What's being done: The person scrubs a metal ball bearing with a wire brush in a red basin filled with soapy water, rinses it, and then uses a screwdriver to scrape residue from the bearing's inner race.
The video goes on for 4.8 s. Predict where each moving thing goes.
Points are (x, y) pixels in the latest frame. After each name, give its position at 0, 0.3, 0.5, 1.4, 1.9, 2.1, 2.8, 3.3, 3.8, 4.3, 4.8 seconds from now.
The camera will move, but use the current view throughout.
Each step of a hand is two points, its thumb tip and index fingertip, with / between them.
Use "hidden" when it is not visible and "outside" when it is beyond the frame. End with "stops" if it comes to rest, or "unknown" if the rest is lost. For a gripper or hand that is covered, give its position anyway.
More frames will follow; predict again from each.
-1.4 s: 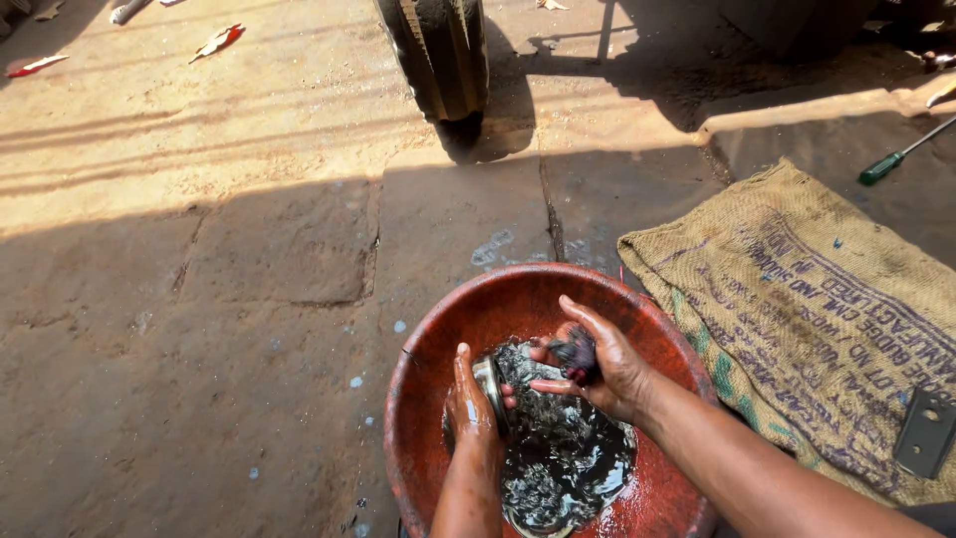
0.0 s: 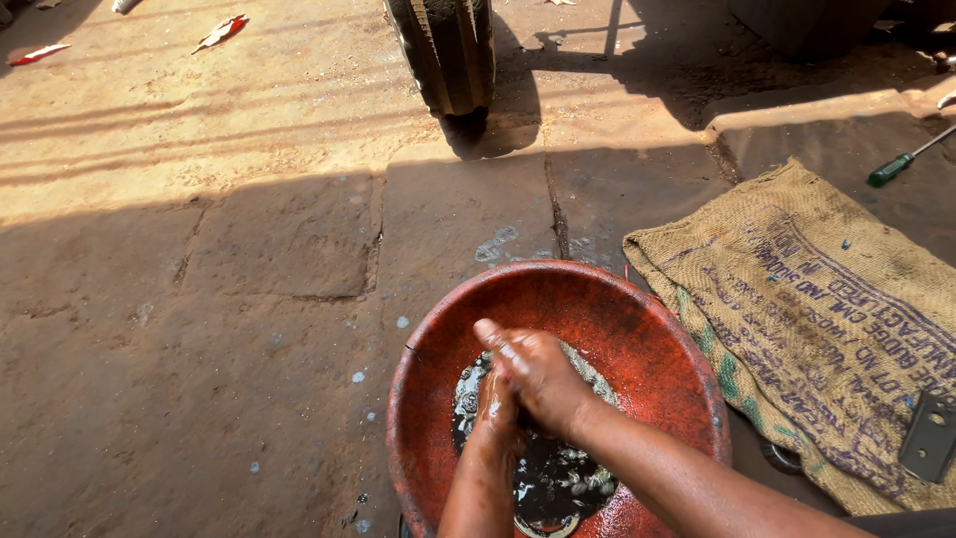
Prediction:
steel ball bearing: hidden (523, 403) (520, 399) (514, 384) (527, 384) (527, 399) (520, 390) (544, 391) (547, 376) stops
small dark scrubbing rag: hidden (588, 377) (595, 420) (592, 415) (571, 359) (511, 335) (541, 412) (560, 460) stops
left hand: (503, 352)/(533, 356) (514, 361)/(532, 377) (500, 357)/(525, 377) (493, 363)/(501, 367) (481, 360)/(508, 354) (462, 363)/(508, 352) (488, 354)/(521, 360) (505, 359)/(530, 356) (522, 361)/(526, 360) (527, 358)/(531, 359) (508, 352)/(525, 358)
right hand: (487, 330)/(508, 374) (568, 376)/(577, 359) (584, 412)/(589, 401) (575, 377)/(579, 387) (537, 322)/(534, 332) (462, 341)/(484, 376) (514, 313)/(526, 355) (573, 347)/(567, 363) (562, 358)/(563, 357) (563, 356)/(563, 354) (561, 345)/(557, 352)

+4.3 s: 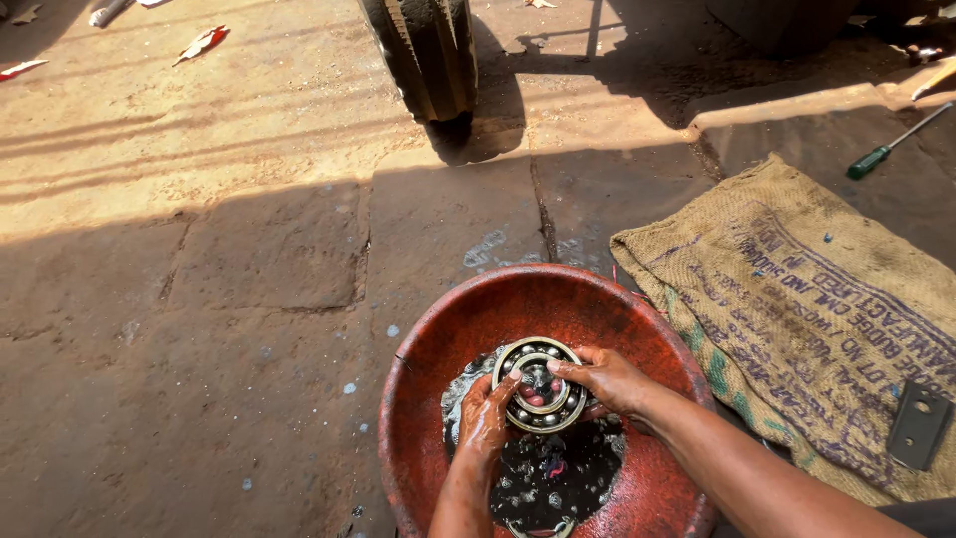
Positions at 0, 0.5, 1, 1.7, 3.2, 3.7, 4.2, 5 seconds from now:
steel ball bearing: (539, 384) (538, 381) (549, 384) (550, 341) (561, 349) (557, 370) (562, 384) (564, 395)
left hand: (517, 371)/(521, 371) (498, 365)/(516, 370) (517, 371)/(523, 371) (526, 339)/(533, 336) (545, 320)/(513, 348) (537, 374)/(491, 346) (541, 382)/(509, 351) (546, 388)/(506, 376)
right hand: (553, 367)/(554, 364) (550, 356)/(548, 363) (547, 357)/(547, 355) (558, 325)/(563, 327) (574, 324)/(587, 336) (570, 371)/(589, 339) (578, 384)/(594, 361) (571, 390)/(572, 353)

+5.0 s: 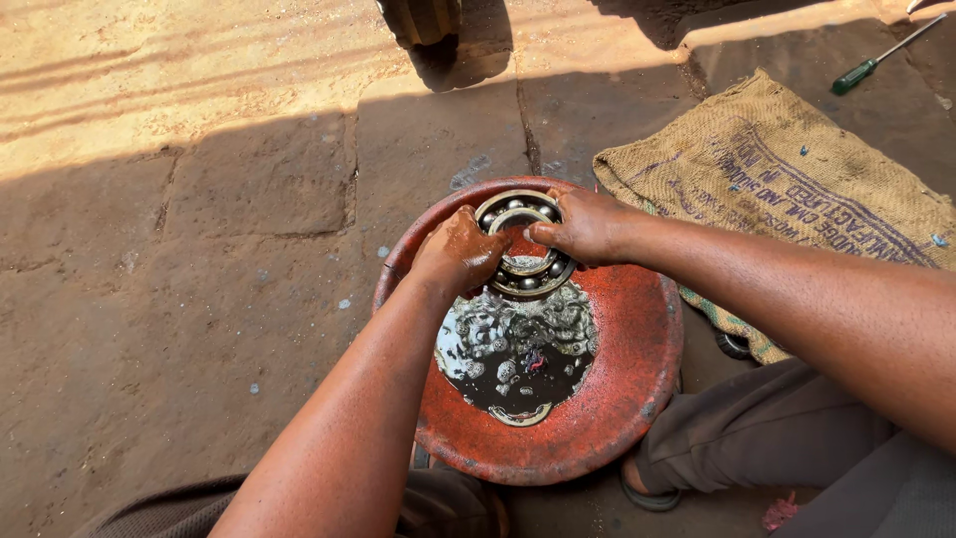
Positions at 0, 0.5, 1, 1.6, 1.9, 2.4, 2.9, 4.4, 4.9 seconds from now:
steel ball bearing: (524, 244) (527, 254) (527, 247) (529, 242) (536, 214) (541, 169) (532, 173) stops
left hand: (509, 235)/(479, 235) (508, 226)/(497, 242) (506, 226)/(497, 245) (517, 213)/(500, 220) (532, 183)/(495, 211) (569, 168)/(536, 165) (556, 178)/(533, 167) (546, 188)/(526, 174) (551, 186)/(530, 171)
right hand: (528, 233)/(532, 213) (530, 221)/(546, 231) (531, 221)/(541, 235) (524, 229)/(534, 207) (534, 207)/(552, 180) (534, 189)/(546, 169) (533, 208)/(536, 194) (526, 200)/(533, 185) (522, 203)/(543, 163)

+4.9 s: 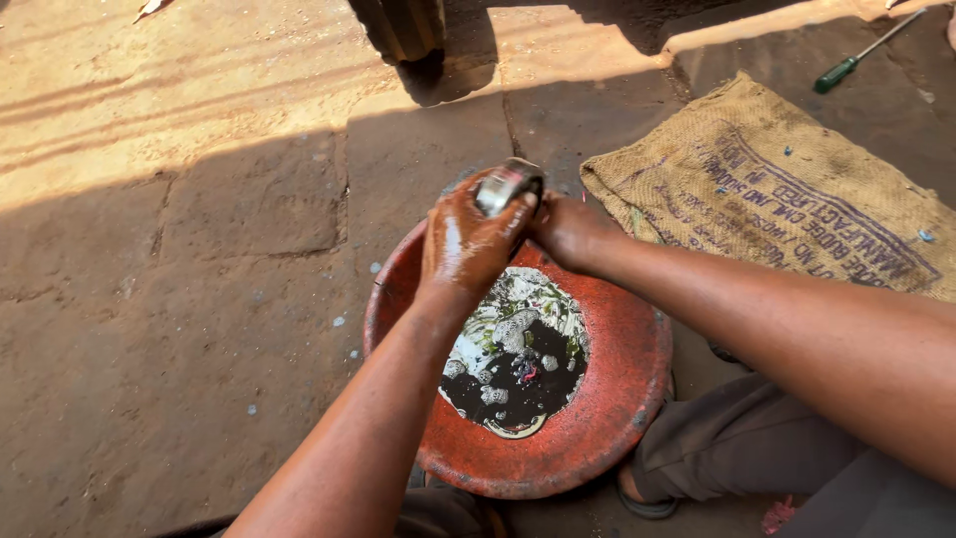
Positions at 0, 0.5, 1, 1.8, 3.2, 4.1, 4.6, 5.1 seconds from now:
steel ball bearing: (509, 190) (484, 198) (474, 198) (452, 306) (461, 298) stops
small dark scrubbing rag: (526, 371) (526, 371) (526, 371) (526, 371) (526, 371) (539, 357) (547, 349) (485, 262)
thin dark metal ring: (514, 421) (514, 421) (514, 421) hidden (507, 217) (455, 225) (473, 222) (460, 234)
left hand: (531, 198)/(511, 183) (478, 169)/(475, 162) (488, 192)/(459, 188) (442, 316)/(437, 331) (472, 250)/(482, 260) (445, 199)/(445, 212) (444, 195)/(464, 207) (447, 232)/(477, 232)
right hand: (505, 213)/(526, 172) (491, 281)/(482, 158) (496, 276)/(507, 169) (531, 421)/(534, 405) (529, 207)/(521, 212) (537, 356)/(520, 334) (535, 350)/(528, 349) (469, 250)/(463, 240)

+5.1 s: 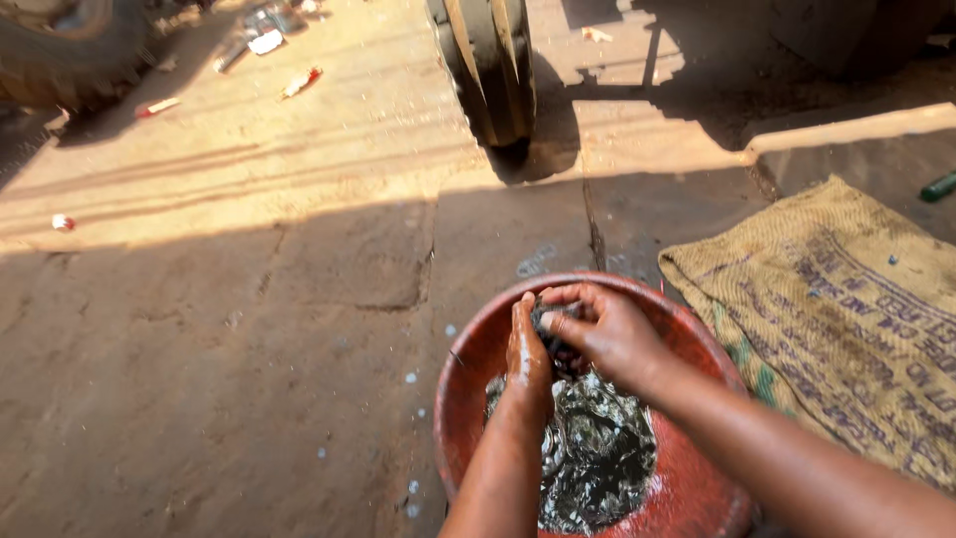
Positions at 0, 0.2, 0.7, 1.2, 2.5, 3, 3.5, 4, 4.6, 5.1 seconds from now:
small dark scrubbing rag: (559, 332) (554, 349) (575, 306) (574, 300) (593, 313) (567, 326) (578, 304) (579, 305) (543, 315) (556, 301)
thin dark metal ring: (541, 308) (536, 312) hidden hidden hidden hidden hidden hidden (541, 281) (552, 285)
left hand: (525, 298)/(553, 300) (520, 297)/(551, 289) (541, 265)/(572, 256) (548, 268)/(577, 257) (551, 252)/(581, 252) (540, 257)/(570, 256) (547, 257)/(577, 255) (552, 260)/(584, 252) (516, 258)/(553, 253) (530, 262)/(569, 257)
right hand: (548, 321)/(542, 310) (542, 344)/(541, 335) (570, 294)/(571, 285) (573, 274)/(570, 270) (575, 274)/(572, 273) (565, 277)/(563, 275) (571, 271)/(569, 269) (574, 272)/(571, 269) (549, 320)/(541, 299) (557, 319)/(555, 311)

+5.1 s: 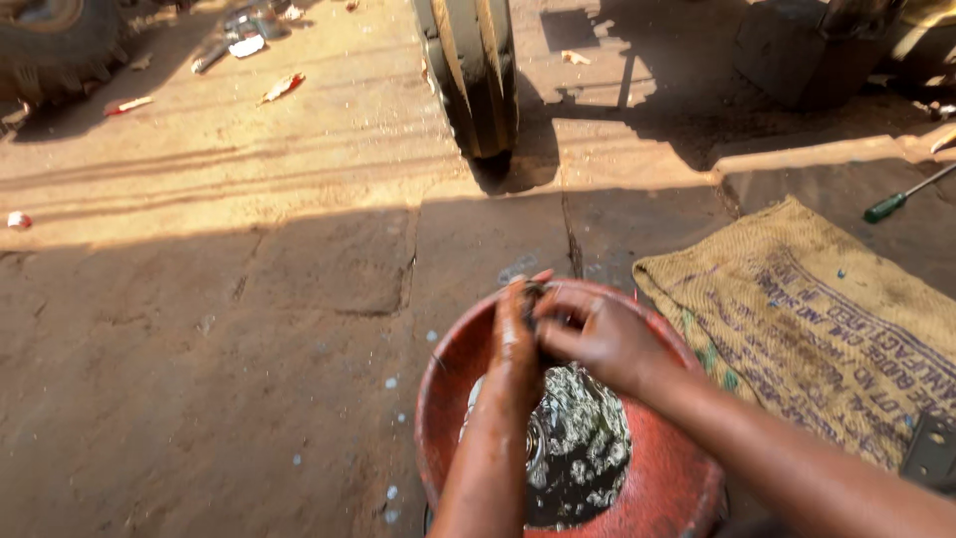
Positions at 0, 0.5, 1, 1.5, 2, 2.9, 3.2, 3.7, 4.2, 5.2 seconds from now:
small dark scrubbing rag: (539, 317) (545, 336) (553, 325) (550, 332) (541, 330) (550, 346) (571, 416) (565, 427) stops
thin dark metal ring: (533, 303) (540, 300) (551, 307) (547, 315) (546, 312) (550, 315) (546, 330) (540, 351) (535, 368) (482, 314)
green-handled screwdriver: hidden hidden hidden hidden hidden hidden hidden (652, 295) (665, 255) (555, 351)
left hand: (512, 281)/(548, 276) (511, 279)/(548, 270) (530, 293)/(562, 288) (534, 301)/(563, 294) (532, 292)/(569, 288) (526, 291)/(569, 291) (527, 334)/(533, 340) (529, 346)/(531, 354) (524, 337)/(533, 347) (443, 290)/(476, 271)
right hand: (540, 334)/(538, 327) (535, 326)/(535, 324) (546, 321)/(554, 311) (550, 324)/(559, 313) (550, 322)/(557, 312) (550, 331)/(554, 330) (562, 371)/(568, 373) (665, 299)/(669, 305) (657, 264)/(673, 265) (574, 364)/(546, 342)

